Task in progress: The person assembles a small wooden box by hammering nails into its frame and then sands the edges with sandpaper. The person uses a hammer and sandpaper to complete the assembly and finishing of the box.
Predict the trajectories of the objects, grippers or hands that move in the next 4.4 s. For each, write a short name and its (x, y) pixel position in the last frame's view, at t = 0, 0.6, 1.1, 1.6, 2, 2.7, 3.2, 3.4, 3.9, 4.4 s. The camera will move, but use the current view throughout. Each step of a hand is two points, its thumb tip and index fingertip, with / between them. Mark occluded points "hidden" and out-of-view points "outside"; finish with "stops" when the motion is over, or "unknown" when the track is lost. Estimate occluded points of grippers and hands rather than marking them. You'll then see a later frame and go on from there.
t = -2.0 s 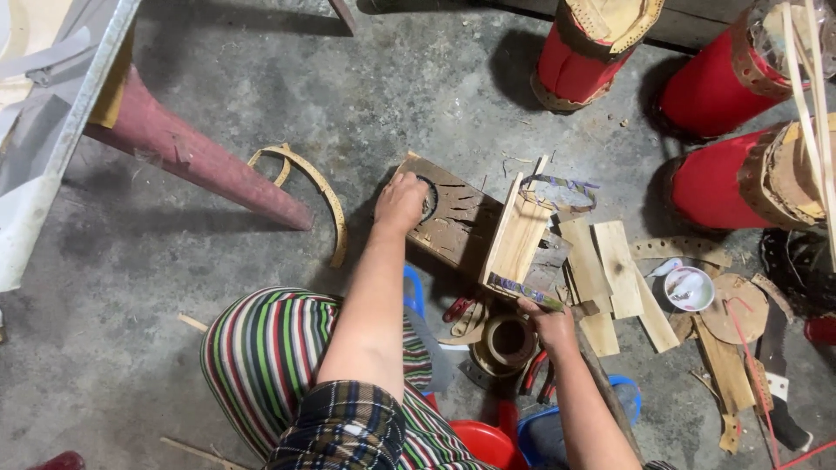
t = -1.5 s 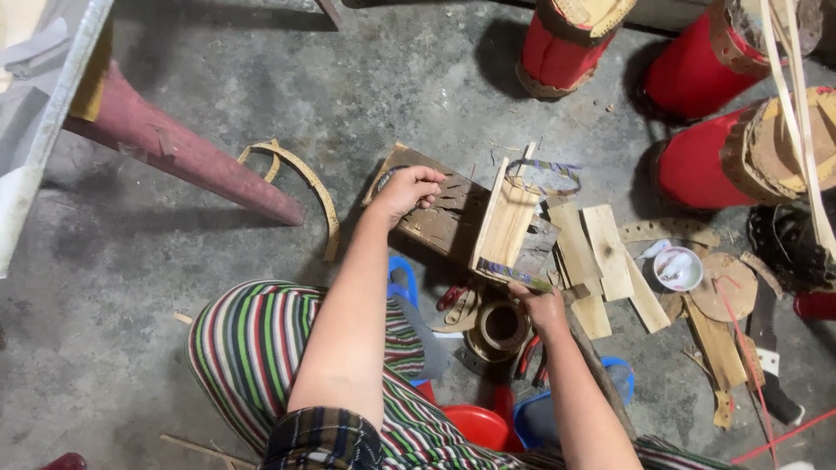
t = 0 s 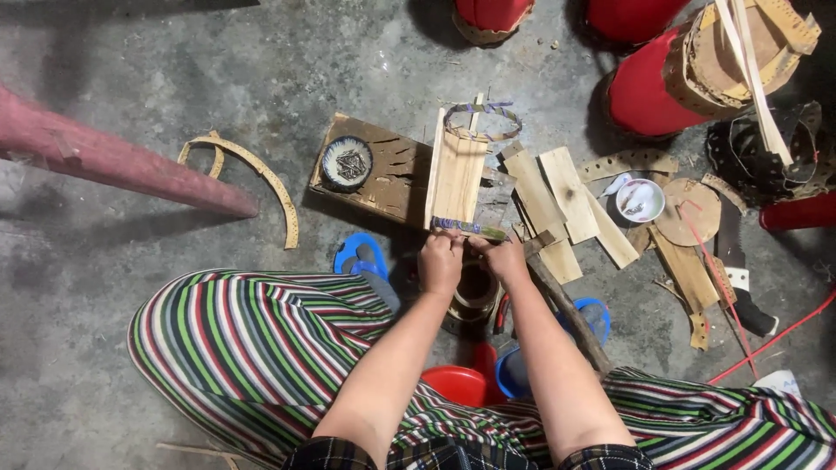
left hand: (461, 240)/(457, 237) (463, 236)/(459, 240) (459, 234)/(454, 240) (463, 233)/(454, 241) (462, 234)/(458, 242) (462, 234)/(458, 238) (459, 236)/(459, 238) (460, 237)/(460, 234) (457, 241)/(435, 219) (443, 231)/(444, 203)

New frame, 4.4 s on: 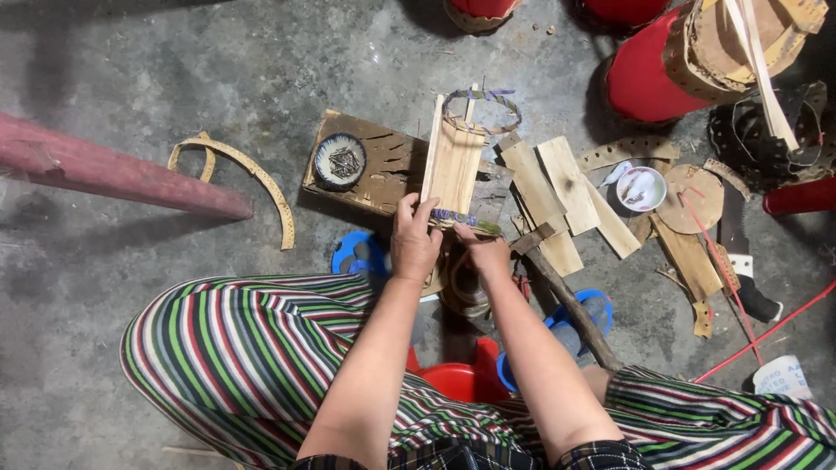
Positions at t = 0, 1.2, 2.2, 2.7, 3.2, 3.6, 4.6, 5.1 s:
wooden slat frame with hoops: (457, 162) (457, 162) (462, 172) (478, 166) (468, 167) (471, 168) (487, 176) (498, 176)
left hand: (438, 230)/(438, 202) (435, 226)/(440, 209) (447, 228)/(437, 226) (432, 211)/(424, 200) (423, 213)/(415, 198) (430, 199)/(415, 188) (428, 230)/(424, 195) (433, 228)/(433, 201)
right hand: (457, 225)/(465, 244) (503, 238)/(508, 233) (474, 217)/(476, 202) (460, 223)/(464, 206) (506, 166)/(523, 136) (515, 173)/(526, 160) (513, 222)/(538, 205) (491, 275)/(501, 265)

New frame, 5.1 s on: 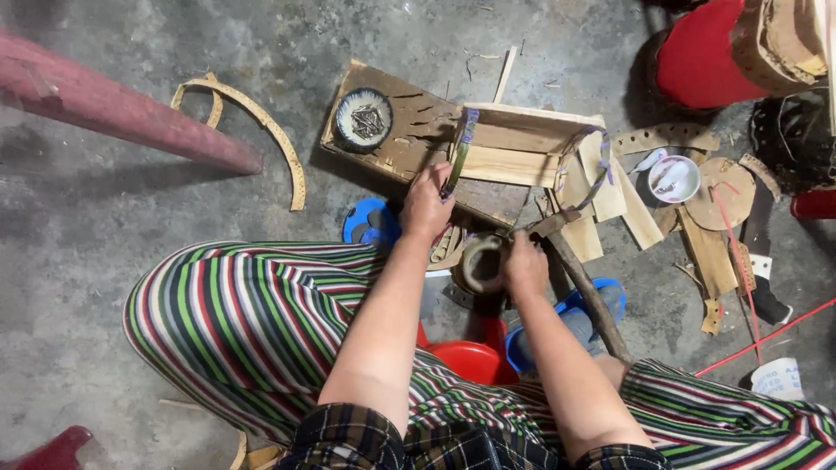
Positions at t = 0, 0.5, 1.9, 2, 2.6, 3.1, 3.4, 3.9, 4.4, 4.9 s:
roll of brown tape: (486, 264) (487, 279) (475, 280) stops
left hand: (450, 199)/(453, 170) (446, 201)/(459, 171) (444, 177)/(440, 166) (444, 178)/(440, 166) (441, 169)/(438, 165) (437, 161)/(443, 164) (455, 161)/(452, 160) (437, 156)/(449, 157) (448, 170)/(447, 162) (448, 163)/(445, 161)
right hand: (503, 252)/(514, 242) (465, 236)/(465, 230) (463, 159)/(464, 163) (463, 159)/(464, 163) (453, 161)/(461, 162) (447, 161)/(458, 165) (446, 161)/(458, 160) (451, 159)/(458, 158) (447, 158)/(456, 162) (478, 215)/(490, 223)

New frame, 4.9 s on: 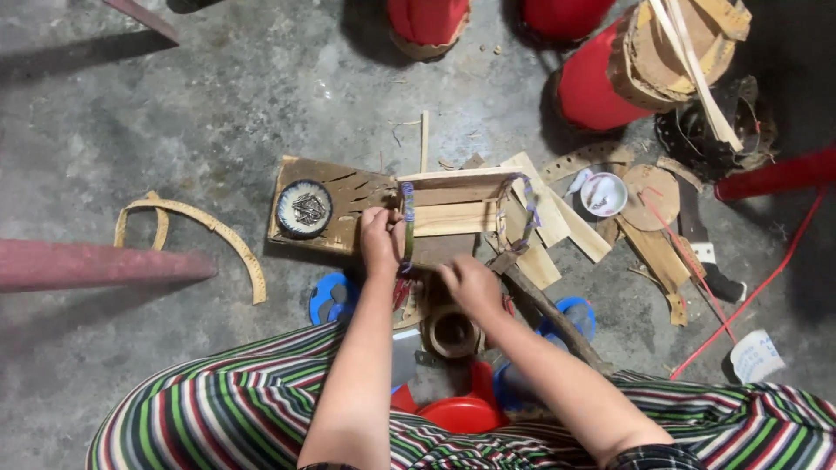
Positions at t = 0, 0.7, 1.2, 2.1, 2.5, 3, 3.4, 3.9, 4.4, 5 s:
claw hammer with wooden handle: (546, 308) (546, 308) (546, 308) (549, 298) (569, 310) (475, 283) (458, 284) (460, 285) (463, 304) (466, 301)
right hand: (441, 269)/(455, 273) (512, 187)/(509, 184) (511, 205)/(516, 194) (520, 275)/(539, 277) (565, 319)/(568, 301) (453, 272)/(460, 258) (425, 262)/(436, 262) (433, 259)/(444, 256) (437, 257)/(447, 260) (449, 249)/(452, 254)

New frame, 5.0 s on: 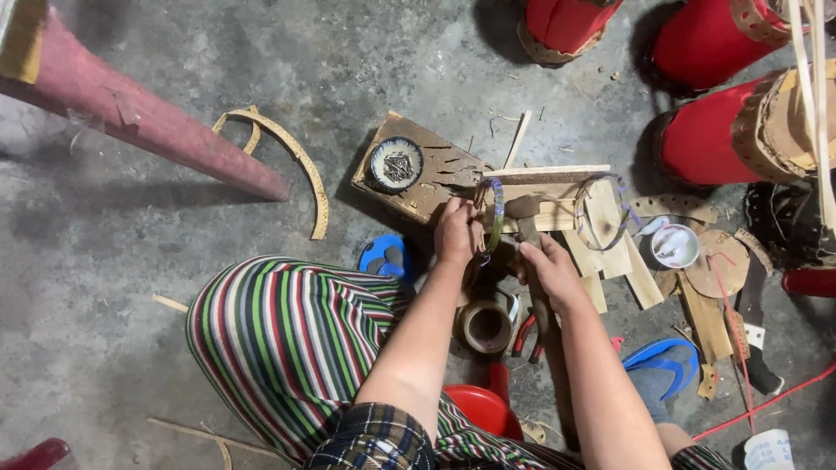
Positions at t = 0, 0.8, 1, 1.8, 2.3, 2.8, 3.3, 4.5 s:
claw hammer with wooden handle: (541, 294) (536, 294) (539, 295) (535, 299) (535, 299) (532, 300) (546, 286) (540, 275)
left hand: (468, 206)/(474, 209) (483, 213)/(478, 207) (476, 203)/(476, 203) (485, 207)/(484, 207) (481, 229)/(476, 226) (481, 220)/(476, 214) (483, 231)/(473, 220) (463, 222)/(473, 214)
right hand: (522, 244)/(522, 250) (519, 239)/(518, 249) (523, 234)/(518, 248) (522, 236)/(518, 249) (515, 235)/(513, 251) (513, 237)/(511, 258) (515, 243)/(533, 239) (517, 241)/(529, 234)

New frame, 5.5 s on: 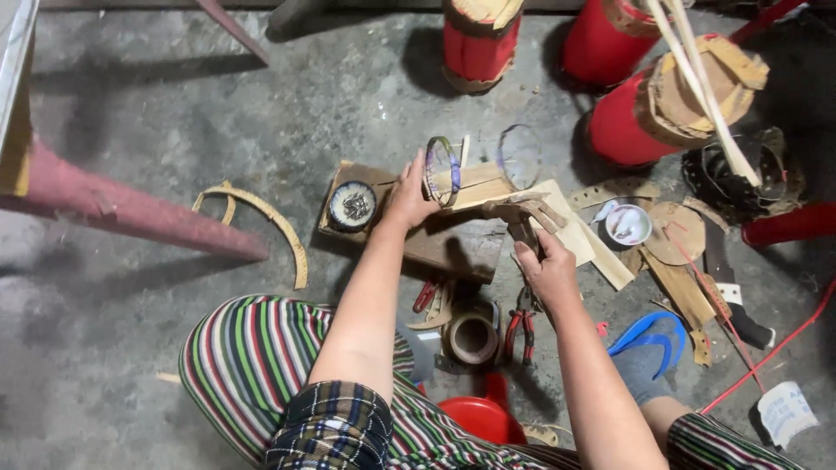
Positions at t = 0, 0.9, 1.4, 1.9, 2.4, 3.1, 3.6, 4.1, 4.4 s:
wooden slat frame with hoops: (475, 176) (484, 175) (463, 178) (469, 179) (461, 173) (465, 185) (459, 197) stops
claw hammer with wooden handle: (541, 268) (578, 263) (569, 293) (542, 310) (529, 308) (554, 306) (556, 302) (541, 300) (543, 299)
left hand: (440, 205)/(421, 150) (454, 184)/(444, 174) (460, 235)/(454, 223) (475, 237)/(470, 227) (469, 227)/(465, 222) (487, 240)/(481, 228) (494, 258)/(482, 239) stops
right hand: (518, 247)/(525, 242) (573, 230)/(571, 241) (549, 264)/(557, 258) (519, 276)/(532, 271) (512, 264)/(521, 257) (540, 263)/(540, 252) (541, 268)/(542, 251) (527, 257)/(527, 252) (527, 258)/(525, 256)

